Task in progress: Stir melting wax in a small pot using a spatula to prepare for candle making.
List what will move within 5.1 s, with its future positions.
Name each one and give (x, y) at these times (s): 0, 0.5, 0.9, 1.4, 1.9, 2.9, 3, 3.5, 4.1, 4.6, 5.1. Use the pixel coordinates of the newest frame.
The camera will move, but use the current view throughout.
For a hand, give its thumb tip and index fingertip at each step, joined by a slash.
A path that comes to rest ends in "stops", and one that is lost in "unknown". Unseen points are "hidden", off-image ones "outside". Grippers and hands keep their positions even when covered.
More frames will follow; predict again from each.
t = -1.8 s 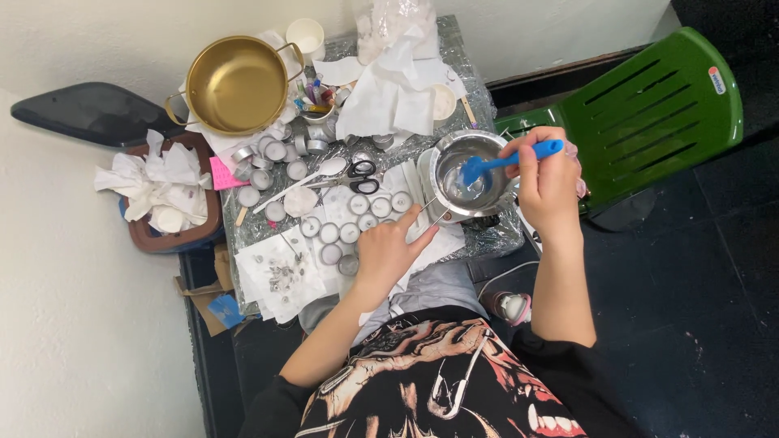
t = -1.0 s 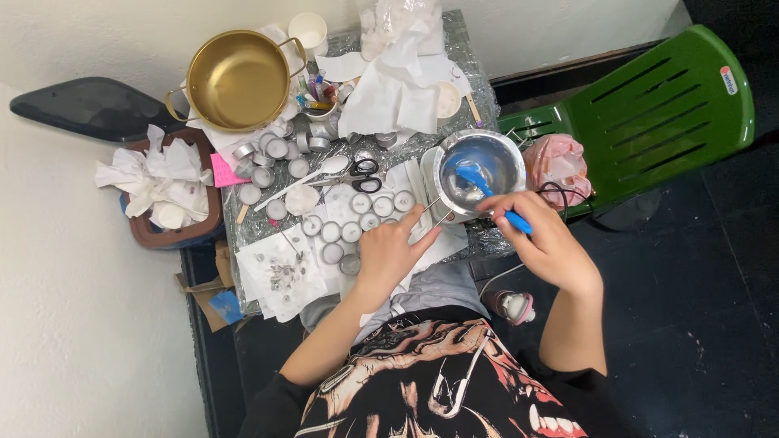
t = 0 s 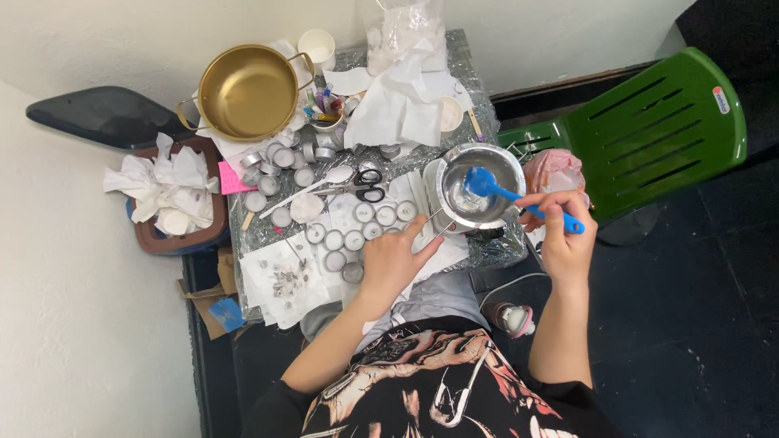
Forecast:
blue silicone spatula: (520, 201) (511, 194) (515, 198) (519, 218) (517, 203) (510, 194) (524, 203) (515, 209) (535, 221) (536, 219) (546, 219)
left hand: (440, 240)/(422, 218) (440, 238)/(423, 217) (440, 239)/(423, 216) (440, 239)/(423, 216) (440, 239)/(422, 216) (441, 239)/(423, 214) (440, 239)/(422, 213) (441, 239)/(423, 215) (442, 239)/(424, 213) (454, 260)/(430, 214) (387, 270)/(395, 254)
right hand: (549, 201)/(540, 208) (530, 191)/(522, 198) (533, 190)/(525, 202) (542, 193)/(528, 206) (528, 192)/(521, 200) (525, 179)/(514, 195) (544, 176)/(528, 197) (539, 187)/(527, 204) (553, 230)/(550, 231) (569, 231)/(556, 234) (590, 235)/(573, 236)

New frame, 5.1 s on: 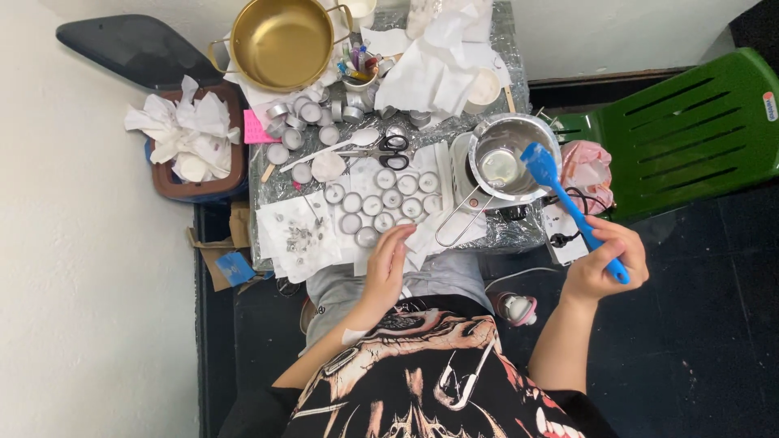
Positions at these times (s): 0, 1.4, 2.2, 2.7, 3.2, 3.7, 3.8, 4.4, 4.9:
blue silicone spatula: (572, 211) (580, 214) (559, 146) (537, 127) (552, 132) (556, 156) (562, 155) (537, 148) (563, 143)
left hand: (401, 244)/(411, 230) (442, 231)/(442, 210) (470, 233)/(457, 206) (467, 223)/(453, 201) (470, 212)/(448, 207) (466, 213)/(441, 212) (466, 213)/(440, 212) (469, 218)/(447, 215) (469, 215)/(447, 214)
right hand: (618, 231)/(598, 231) (635, 233)/(607, 228) (592, 101)/(581, 123) (559, 86)/(563, 99) (558, 117)/(561, 121) (562, 108)/(569, 131) (572, 105)/(576, 131) (566, 103)/(547, 139) (601, 103)/(579, 136)

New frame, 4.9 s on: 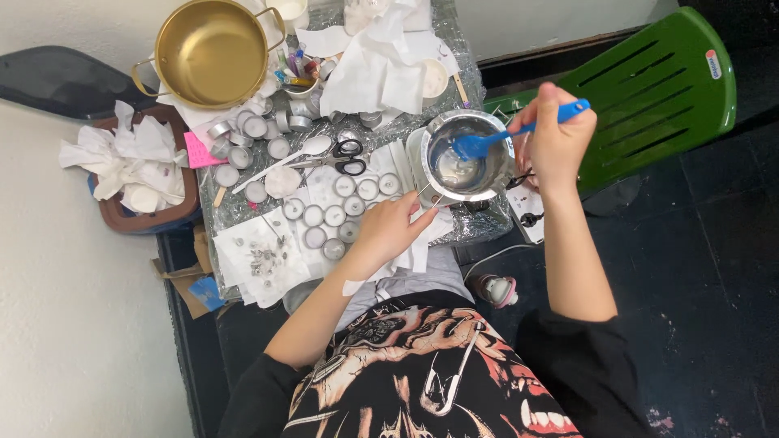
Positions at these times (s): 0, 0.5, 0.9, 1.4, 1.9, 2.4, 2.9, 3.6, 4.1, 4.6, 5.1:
blue silicone spatula: (519, 130) (517, 166) (487, 161) (525, 136) (494, 106) (472, 109) (492, 140) (487, 183) (499, 191) (491, 191) (501, 202)
small steel melting pot with wire handle: (467, 156) (466, 153) (466, 152) (462, 150) (456, 144) (460, 142) (458, 146) (459, 155) (458, 158) (466, 164) (465, 161)
left hand: (435, 212)/(414, 212) (435, 213)/(415, 212) (433, 213)/(414, 207) (411, 187)/(393, 185) (418, 182)/(396, 184) (425, 184)/(398, 184) (426, 192)/(397, 193) (427, 228)/(423, 206) (420, 231)/(407, 199) stops
right hand: (551, 87)/(533, 121) (511, 168)/(511, 166) (488, 172)/(486, 165) (555, 116)/(550, 114) (542, 54)/(517, 94) (508, 66)/(504, 105) (519, 106)/(517, 141) (504, 171)/(511, 174) (516, 182)/(514, 187) (509, 185)/(508, 189) (518, 185)/(513, 193)

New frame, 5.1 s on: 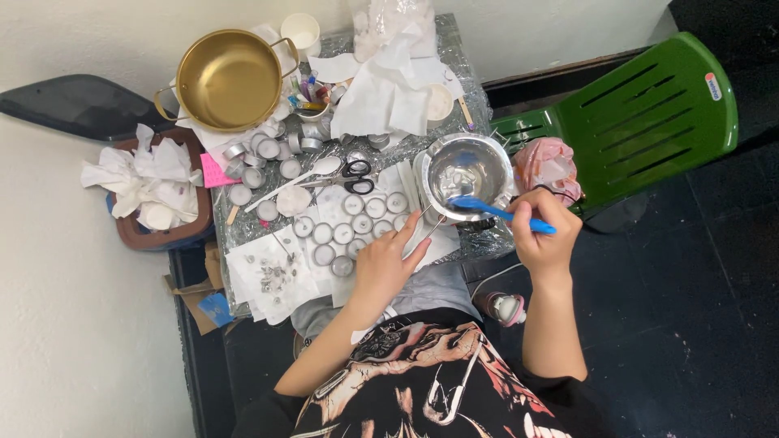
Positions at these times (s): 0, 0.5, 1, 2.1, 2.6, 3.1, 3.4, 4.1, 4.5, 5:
blue silicone spatula: (503, 214) (498, 201) (485, 203) (512, 184) (523, 172) (508, 186) (507, 187) (506, 201) (499, 198) (498, 193)
left hand: (427, 244)/(417, 212) (427, 242)/(416, 212) (428, 243)/(417, 211) (426, 244)/(417, 212) (433, 245)/(424, 229) (437, 238)/(442, 232) (436, 238)/(440, 232) (438, 237)/(443, 238) (433, 233)/(430, 224) (425, 234)/(416, 206)
right hand: (519, 197)/(514, 205) (514, 194)/(512, 199) (504, 191)/(503, 197) (522, 194)/(527, 182) (544, 178)/(539, 168) (501, 195)/(507, 188) (514, 166)/(512, 178) (533, 169)/(520, 193) (521, 180)/(518, 196) (510, 210)/(515, 200)

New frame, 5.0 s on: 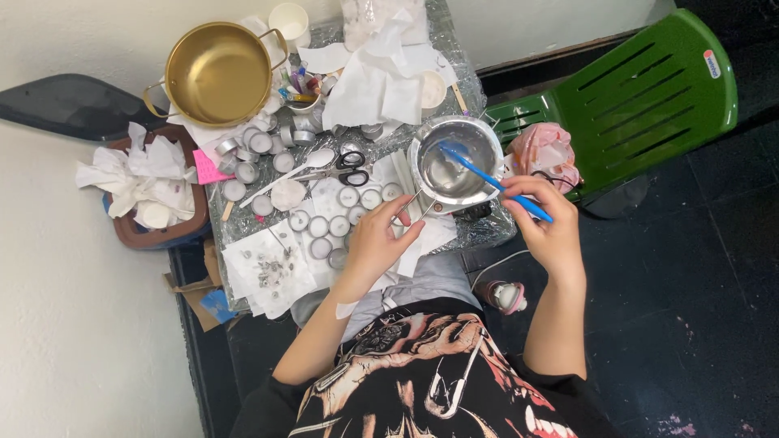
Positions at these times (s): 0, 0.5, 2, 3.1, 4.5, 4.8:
blue silicone spatula: (494, 183) (498, 184) (507, 156) (491, 164) (503, 179) (529, 169)
right hand: (507, 200)/(512, 190) (508, 202)/(510, 195) (528, 154)/(526, 152) (483, 174)/(485, 166) (515, 167)/(518, 175) (534, 174)/(544, 168)

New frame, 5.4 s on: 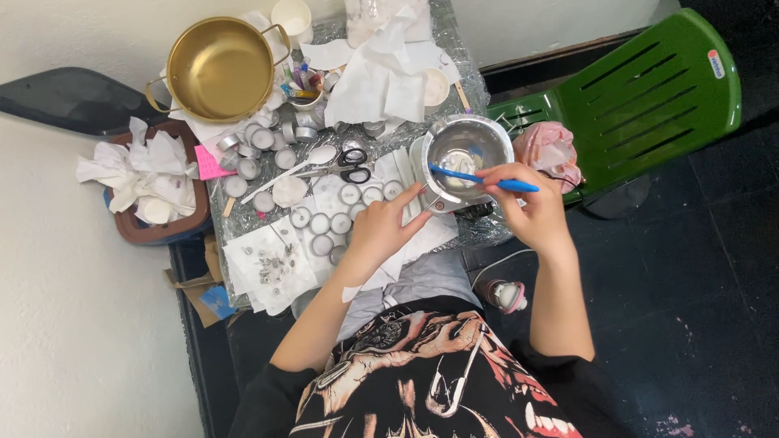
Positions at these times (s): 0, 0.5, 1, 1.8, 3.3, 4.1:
blue silicone spatula: (483, 180) (521, 186) (492, 187) (510, 190) stops
right hand: (492, 183)/(492, 179) (528, 176)/(538, 182) (501, 173)/(510, 180) (512, 173)/(520, 182) (508, 161)/(518, 174) (496, 195)/(504, 185)

